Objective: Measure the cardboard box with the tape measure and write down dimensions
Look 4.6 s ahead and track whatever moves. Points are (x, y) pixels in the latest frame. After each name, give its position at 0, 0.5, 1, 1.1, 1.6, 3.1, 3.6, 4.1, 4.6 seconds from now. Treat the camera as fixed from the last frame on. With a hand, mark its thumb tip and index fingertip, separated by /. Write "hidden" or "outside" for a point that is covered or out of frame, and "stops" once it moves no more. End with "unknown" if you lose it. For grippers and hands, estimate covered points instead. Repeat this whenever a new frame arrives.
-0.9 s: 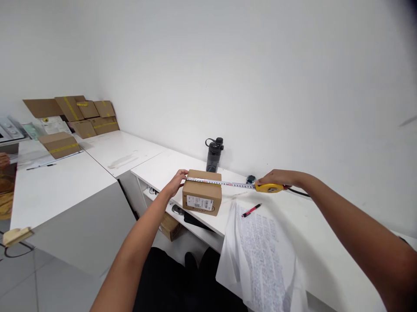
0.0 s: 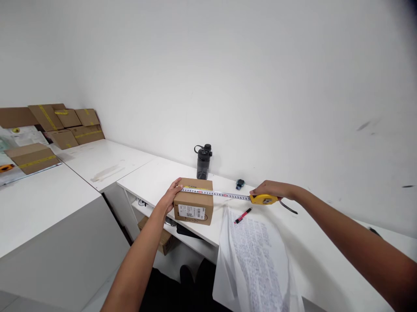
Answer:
yellow tape measure: (263, 198) (240, 195) (223, 193) (223, 192) (222, 188) stops
small cardboard box with white labels: (194, 201) (194, 202) (192, 203) (193, 203) (194, 202) (203, 194) (209, 192) stops
red and black pen: (243, 216) (243, 216) (243, 216) (243, 216) (243, 216) (283, 221) (311, 248) (308, 250) (298, 244)
left hand: (183, 185)/(181, 178) (183, 185)/(181, 179) (183, 184)/(182, 179) (183, 184)/(181, 179) (183, 183)/(181, 180) (185, 180)/(182, 177) (188, 179)/(184, 176) stops
right hand: (250, 193)/(261, 200) (228, 189)/(237, 196) (211, 187)/(220, 193) (210, 187)/(219, 192) (211, 183)/(220, 187) (270, 214)/(270, 214) (285, 228)/(281, 236) (280, 230)/(286, 246) (275, 232)/(277, 245)

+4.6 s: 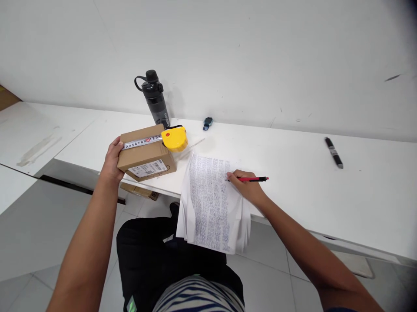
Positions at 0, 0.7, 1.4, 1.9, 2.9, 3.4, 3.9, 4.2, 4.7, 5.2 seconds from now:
yellow tape measure: (174, 138) (174, 137) (174, 139) (174, 140) (173, 139) (172, 139) (169, 144) (166, 145) (162, 146) (165, 135)
small cardboard box with white labels: (147, 153) (146, 152) (145, 155) (145, 156) (144, 156) (144, 159) (144, 165) (143, 164) (145, 163) (149, 164)
red and black pen: (248, 179) (250, 178) (248, 181) (250, 180) (247, 179) (246, 177) (244, 176) (214, 160) stops
left hand: (123, 141)/(120, 138) (123, 142)/(120, 138) (122, 144)/(120, 138) (122, 144)/(119, 138) (121, 144)/(119, 139) (119, 144)/(117, 139) (113, 150)/(113, 146) (113, 152)/(112, 147) (118, 150)/(118, 145) (116, 151)/(117, 146)
right hand: (228, 174)/(230, 184) (228, 174)/(232, 186) (228, 174)/(233, 186) (229, 174)/(232, 185) (228, 174)/(231, 185) (228, 175)/(236, 185) (233, 173)/(233, 168) (224, 169)/(221, 155) (179, 147)/(165, 137) (170, 133)/(168, 123)

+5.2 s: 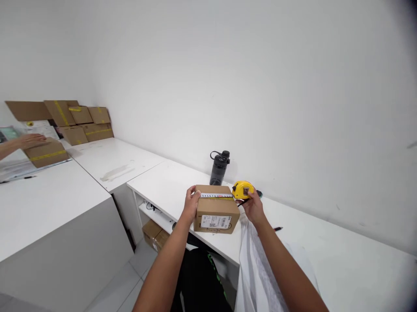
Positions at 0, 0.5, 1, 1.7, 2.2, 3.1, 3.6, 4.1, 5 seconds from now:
yellow tape measure: (243, 191) (245, 190) (240, 186) (242, 188) (238, 190) (226, 193) (271, 253) (257, 235) (258, 236)
left hand: (199, 190)/(196, 186) (199, 189)/(196, 185) (199, 189)/(196, 185) (199, 189)/(197, 185) (199, 189)/(196, 186) (194, 181)/(197, 180) (278, 259)/(266, 245) (266, 241)/(252, 228) (266, 241)/(253, 230)
right hand: (247, 190)/(242, 182) (245, 195)/(251, 182) (234, 188)/(242, 176) (236, 185)/(237, 185) (240, 180)/(240, 187) (220, 201)/(226, 185) (293, 267)/(280, 250) (286, 256)/(283, 245) (287, 257)/(284, 246)

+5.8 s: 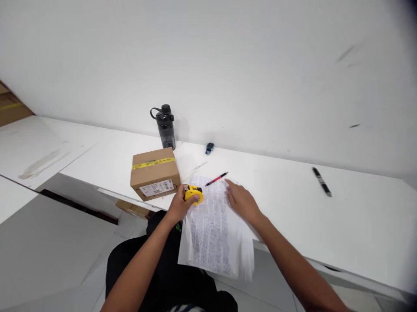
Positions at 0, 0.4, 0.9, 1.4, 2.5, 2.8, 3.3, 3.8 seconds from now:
yellow tape measure: (194, 195) (196, 194) (196, 193) (197, 193) (152, 174) (173, 157) (179, 156) (168, 193)
red and black pen: (216, 179) (231, 189) (256, 206) (255, 203) (218, 206) stops
left hand: (199, 195)/(193, 190) (200, 194)/(194, 188) (199, 193)/(193, 187) (200, 194)/(194, 187) (136, 180)/(137, 176) (117, 171)/(116, 175) (137, 170)/(132, 179) (135, 150)/(134, 156)
right hand: (229, 190)/(226, 180) (230, 181)/(228, 180) (235, 193)/(235, 201) (235, 194)/(240, 206) (157, 183)/(154, 168) (178, 164)/(177, 154) (181, 161)/(180, 150) (160, 200)/(167, 178)

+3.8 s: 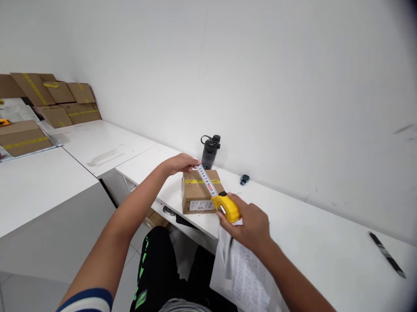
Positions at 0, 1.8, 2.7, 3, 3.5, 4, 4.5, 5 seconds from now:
yellow tape measure: (225, 207) (206, 172) (214, 183) (218, 185) (213, 180) (177, 174) (198, 175) (186, 174)
small cardboard box with white labels: (202, 192) (185, 193) (186, 195) (187, 194) (187, 195) (187, 200) (185, 193) (185, 195)
left hand: (202, 163)/(197, 168) (176, 206)/(165, 184) (172, 184)/(171, 176) stops
right hand: (219, 211)/(226, 193) (204, 181)/(207, 167) (211, 189)/(207, 176) (216, 191)/(213, 177) (211, 185)/(209, 170) (175, 179)/(173, 163) (195, 180)/(199, 162) (188, 180)/(193, 158)

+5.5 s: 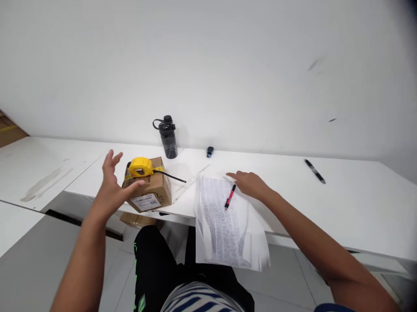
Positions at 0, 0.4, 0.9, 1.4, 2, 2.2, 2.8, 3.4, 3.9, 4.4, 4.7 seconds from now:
small cardboard box with white labels: (149, 187) (149, 187) (149, 187) (149, 187) (149, 187) (149, 187) (149, 187) (149, 187) (149, 187) (149, 194) (156, 193)
red and black pen: (230, 196) (232, 197) (252, 191) (261, 191) (261, 191) (260, 191) (260, 191) (260, 191) (259, 192) hidden hidden
left hand: (143, 184)/(109, 152) (227, 230)/(229, 214) (220, 215)/(224, 210) stops
right hand: (237, 180)/(226, 175) (242, 191)/(233, 189) (253, 190)/(254, 188) (240, 192)/(242, 204) (240, 193)/(242, 204) (240, 193)/(243, 205) (240, 193)/(245, 206) (242, 193)/(247, 206) (243, 193)/(244, 203) (190, 186)/(186, 170) (127, 185)/(122, 165)

